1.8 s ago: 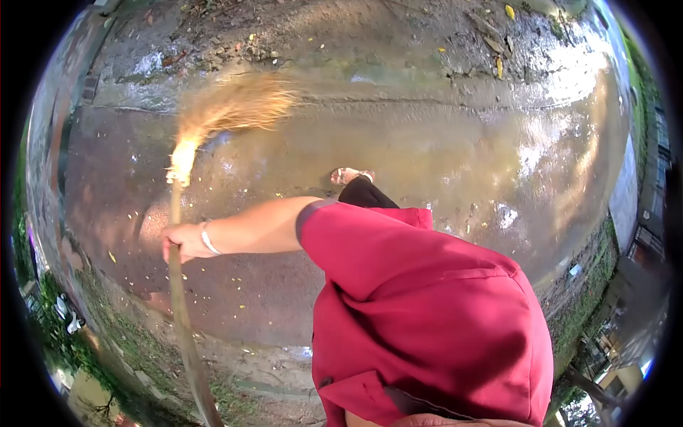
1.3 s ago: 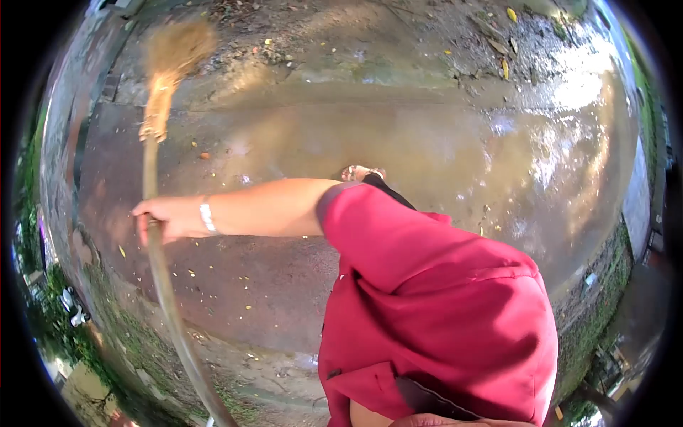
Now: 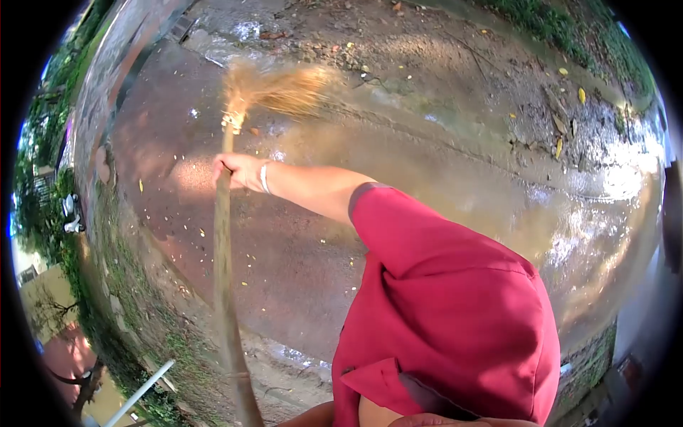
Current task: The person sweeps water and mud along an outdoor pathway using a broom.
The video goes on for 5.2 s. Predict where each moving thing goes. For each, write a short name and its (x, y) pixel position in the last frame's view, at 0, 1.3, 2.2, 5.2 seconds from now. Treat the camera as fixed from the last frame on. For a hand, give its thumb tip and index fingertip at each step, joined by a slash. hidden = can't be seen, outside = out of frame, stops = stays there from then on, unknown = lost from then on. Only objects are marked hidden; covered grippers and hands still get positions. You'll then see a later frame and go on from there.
straw broom with bamboo handle: (223, 192) (372, 218) (168, 121) (97, 89)
left hand: outside (164, 290)/(169, 283) (80, 158)/(84, 160) (59, 122)/(58, 125)
right hand: (210, 161)/(219, 161) (406, 188)/(405, 189) (225, 115)/(225, 115) (102, 82)/(102, 84)

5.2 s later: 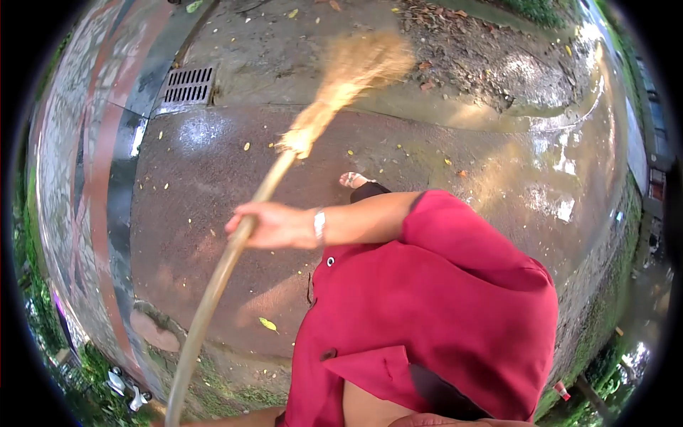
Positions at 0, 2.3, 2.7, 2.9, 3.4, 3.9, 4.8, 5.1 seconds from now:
straw broom with bamboo handle: (241, 235) (295, 248) (293, 237) (341, 204) (376, 214) (415, 168) (523, 205) (548, 216)
left hand: (148, 419)/(156, 425) (256, 420)/(265, 420) outside (211, 359)/(217, 359) (249, 336)/(258, 341) (250, 330)/(247, 327) unknown
right hand: (255, 202)/(255, 207) (288, 233)/(290, 237) (291, 216)/(293, 218) (353, 181)/(353, 180) (388, 190)/(388, 190) (402, 153)/(407, 157) unknown

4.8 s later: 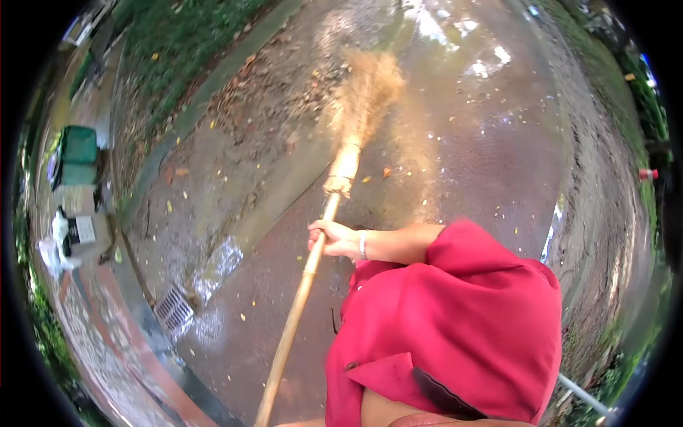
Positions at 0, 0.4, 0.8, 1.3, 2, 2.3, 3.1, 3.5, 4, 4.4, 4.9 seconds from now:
straw broom with bamboo handle: (383, 248) (433, 203) (504, 138) (510, 80) (492, 0) outside outside outside outside outside outside

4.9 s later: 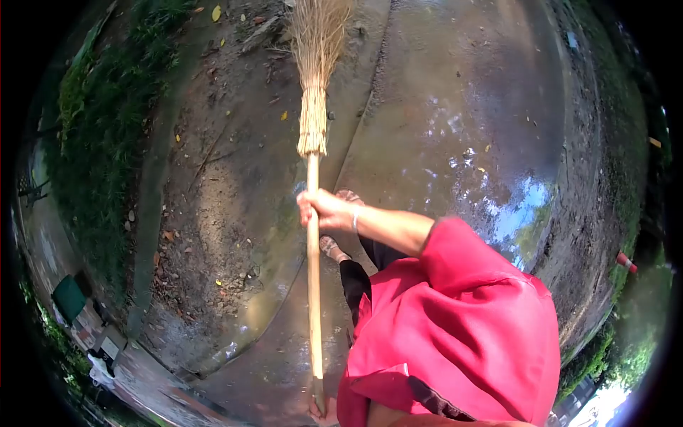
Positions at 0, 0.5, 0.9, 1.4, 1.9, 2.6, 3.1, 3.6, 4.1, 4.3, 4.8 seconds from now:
straw broom with bamboo handle: (313, 217) (330, 175) (375, 168) (411, 114) (441, 47) (449, 19) (543, 39) (568, 22) outside outside hidden
left hand: (293, 403)/(300, 403) (332, 385)/(339, 384) (375, 378)/(383, 376) (457, 341)/(464, 337) (520, 271)/(527, 266) (550, 240)/(555, 235) (570, 142)/(570, 144) unknown
right hand: (299, 201)/(304, 202) (316, 156)/(322, 158) (363, 144)/(370, 146) (391, 92)/(394, 94) (438, 16)/(438, 19) outside (522, 31)/(524, 32) (548, 32)/(550, 33) (558, 24)/(560, 27) (554, 15)/(554, 16) outside

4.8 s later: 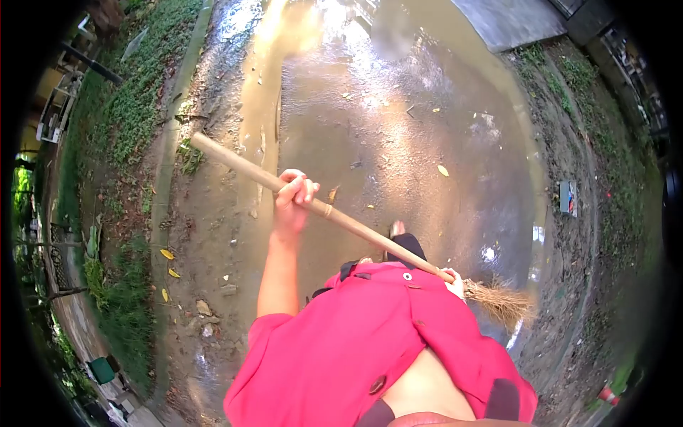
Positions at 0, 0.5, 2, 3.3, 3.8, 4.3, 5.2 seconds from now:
straw broom with bamboo handle: (418, 263) (432, 101) outside outside outside outside outside
left hand: (299, 181)/(300, 182) (294, 67)/(294, 66) outside outside outside outside outside
right hand: (450, 272)/(448, 273) (455, 122)/(454, 125) outside outside outside outside outside

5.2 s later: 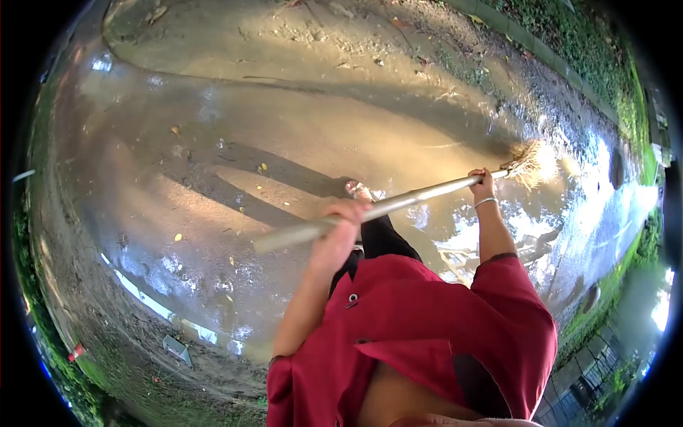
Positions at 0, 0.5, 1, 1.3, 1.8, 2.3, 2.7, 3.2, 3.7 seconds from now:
straw broom with bamboo handle: (450, 187) (291, 225) (186, 253) (185, 272) (348, 241) (421, 176) (244, 267) (185, 262) (280, 259)
left hand: (340, 223)/(346, 223) (207, 417)/(220, 417) outside outside (203, 338)/(203, 334) (357, 231)/(357, 224) outside outside (178, 401)/(183, 398)
right hand: (478, 166)/(480, 171) (295, 199)/(297, 200) (182, 206)/(191, 203) (180, 219)/(192, 218) (386, 192)/(387, 197) (445, 152)/(441, 154) (242, 227)/(249, 231) (167, 210)/(179, 209) (297, 224)/(302, 228)

